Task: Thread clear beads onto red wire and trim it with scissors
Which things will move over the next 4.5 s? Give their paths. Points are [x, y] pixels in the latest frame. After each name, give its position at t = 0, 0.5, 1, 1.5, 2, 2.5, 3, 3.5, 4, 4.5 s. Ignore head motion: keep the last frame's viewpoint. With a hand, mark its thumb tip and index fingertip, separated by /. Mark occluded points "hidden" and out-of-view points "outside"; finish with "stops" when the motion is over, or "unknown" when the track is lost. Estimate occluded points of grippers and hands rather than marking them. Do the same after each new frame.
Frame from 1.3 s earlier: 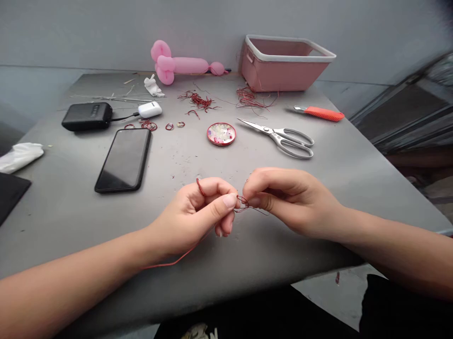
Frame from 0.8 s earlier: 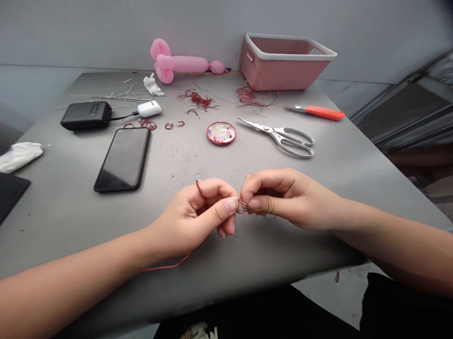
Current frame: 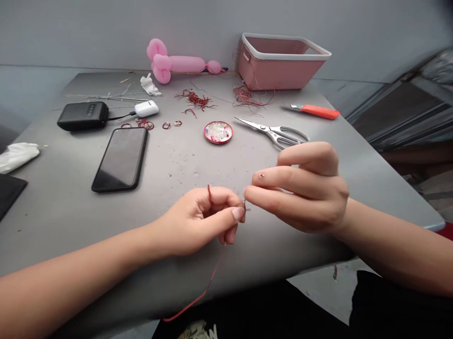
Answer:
red wire being twisted into a ring: [244, 209] [231, 189] [229, 186] [237, 204] [234, 206] [231, 192] [230, 187] [243, 201] [243, 194] [237, 201]
left hand: [244, 212]/[235, 227] [232, 188]/[232, 201] [221, 191]/[229, 193] [228, 207]/[230, 212] [228, 209]/[224, 213] [234, 190]/[224, 190] [234, 186]/[222, 187] [249, 194]/[233, 198] [251, 193]/[239, 200] [239, 204]/[238, 206]
right hand: [255, 189]/[250, 203] [254, 191]/[237, 202] [243, 190]/[235, 199] [247, 204]/[242, 204] [246, 205]/[237, 210] [235, 184]/[242, 197] [236, 183]/[231, 194] [245, 202]/[244, 210] [248, 187]/[247, 191] [235, 192]/[228, 193]

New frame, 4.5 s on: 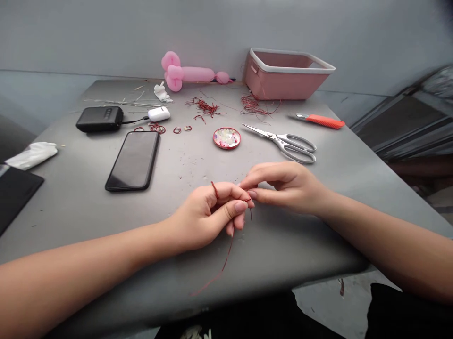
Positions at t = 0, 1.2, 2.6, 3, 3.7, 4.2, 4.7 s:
red wire being twisted into a ring: [250, 203] [247, 195] [245, 198] [240, 190] [243, 204] [243, 194] [246, 206]
left hand: [253, 206]/[251, 208] [255, 203]/[246, 202] [248, 202]/[247, 207] [240, 191]/[240, 197] [236, 205]/[237, 204] [245, 196]/[236, 194] [255, 209]/[239, 208]
right hand: [248, 194]/[240, 195] [250, 194]/[250, 196] [256, 212]/[265, 229] [252, 221]/[249, 217] [250, 211]/[246, 209] [248, 201]/[243, 196] [252, 207]/[250, 210]

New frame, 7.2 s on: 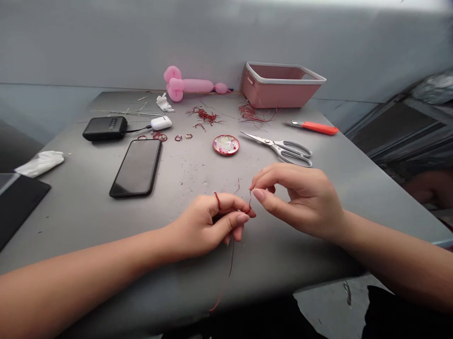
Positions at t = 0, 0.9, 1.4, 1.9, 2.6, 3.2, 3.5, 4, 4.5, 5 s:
red wire being twisted into a ring: [248, 210] [244, 200] [240, 199] [243, 207] [246, 209] [245, 210] [246, 211] [243, 206] stops
left hand: [245, 218]/[252, 221] [246, 204]/[244, 206] [245, 198]/[241, 206] [238, 212]/[235, 211] [250, 206]/[239, 207] [247, 203]/[235, 204] [249, 206]/[239, 207] [242, 203]/[239, 209] [247, 210]/[239, 215] [252, 202]/[236, 210]
right hand: [255, 193]/[256, 200] [260, 217]/[254, 229] [254, 214]/[258, 232] [248, 221]/[242, 209] [251, 213]/[249, 215] [250, 210]/[247, 214] [250, 212]/[248, 215] [246, 210]/[244, 207] [252, 205]/[255, 213] [246, 205]/[245, 212]

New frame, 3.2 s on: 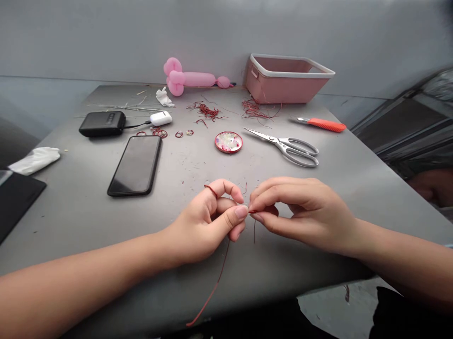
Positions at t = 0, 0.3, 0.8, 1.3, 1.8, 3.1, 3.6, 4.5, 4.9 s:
red wire being twisted into a ring: [251, 213] [251, 213] [248, 208] [251, 209] [251, 209] [248, 208] [251, 207] [257, 224] [246, 212]
left hand: [253, 205]/[239, 206] [255, 208]/[243, 209] [247, 204]/[244, 211] [252, 212]/[244, 217] [259, 205]/[241, 212] [258, 207]/[242, 213] [256, 204]/[239, 213] [266, 220]/[244, 225] [257, 225]/[245, 214]
right hand: [255, 213]/[252, 217] [256, 214]/[254, 218] [251, 213]/[249, 209] [258, 207]/[261, 215] [252, 207]/[250, 214] [251, 211]/[251, 214] [254, 208]/[251, 203] [258, 226]/[257, 220] [251, 216]/[257, 219]

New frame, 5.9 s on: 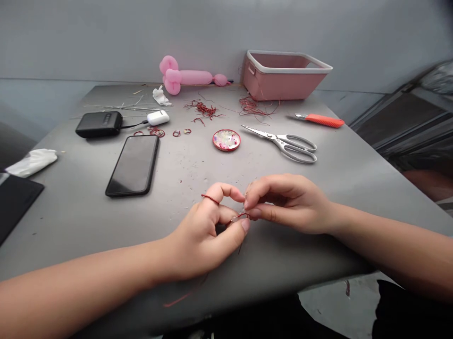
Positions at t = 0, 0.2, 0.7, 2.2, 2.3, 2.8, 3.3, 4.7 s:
red wire being twisted into a ring: [242, 215] [243, 217] [250, 212] [243, 205] [241, 204] [246, 210] [241, 196] [257, 202]
left hand: [248, 219]/[243, 208] [250, 220]/[244, 207] [247, 209]/[244, 224] [237, 213]/[241, 218] [235, 213]/[241, 218] [245, 204]/[240, 218] [242, 194]/[236, 201] [252, 212]/[257, 201]
right hand: [250, 216]/[249, 213] [248, 216]/[247, 217] [255, 208]/[254, 217] [262, 227]/[255, 230] [263, 230]/[261, 236] [262, 224]/[277, 246] [256, 211]/[250, 213] [259, 202]/[262, 207]

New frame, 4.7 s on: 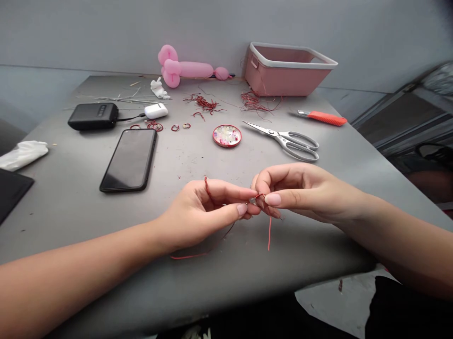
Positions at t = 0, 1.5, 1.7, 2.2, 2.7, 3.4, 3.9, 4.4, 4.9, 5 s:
red wire being twisted into a ring: [260, 200] [257, 209] [258, 217] [268, 222] [253, 203] [248, 199] [251, 208] [251, 203] [253, 205] [255, 210]
left hand: [254, 210]/[260, 199] [263, 212]/[248, 210] [267, 222]/[252, 220] [260, 245]/[272, 245] [248, 212]/[259, 208] [241, 209]/[255, 207] [244, 213]/[257, 219] [251, 206]/[254, 209] [248, 213]/[245, 211] [250, 215]/[247, 213]
right hand: [262, 201]/[264, 206] [259, 211]/[258, 210] [260, 211]/[256, 213] [262, 209]/[270, 219] [264, 205]/[264, 211] [265, 210]/[265, 215] [267, 211]/[260, 228] [262, 226]/[278, 244] [259, 214]/[254, 207] [259, 216]/[255, 214]

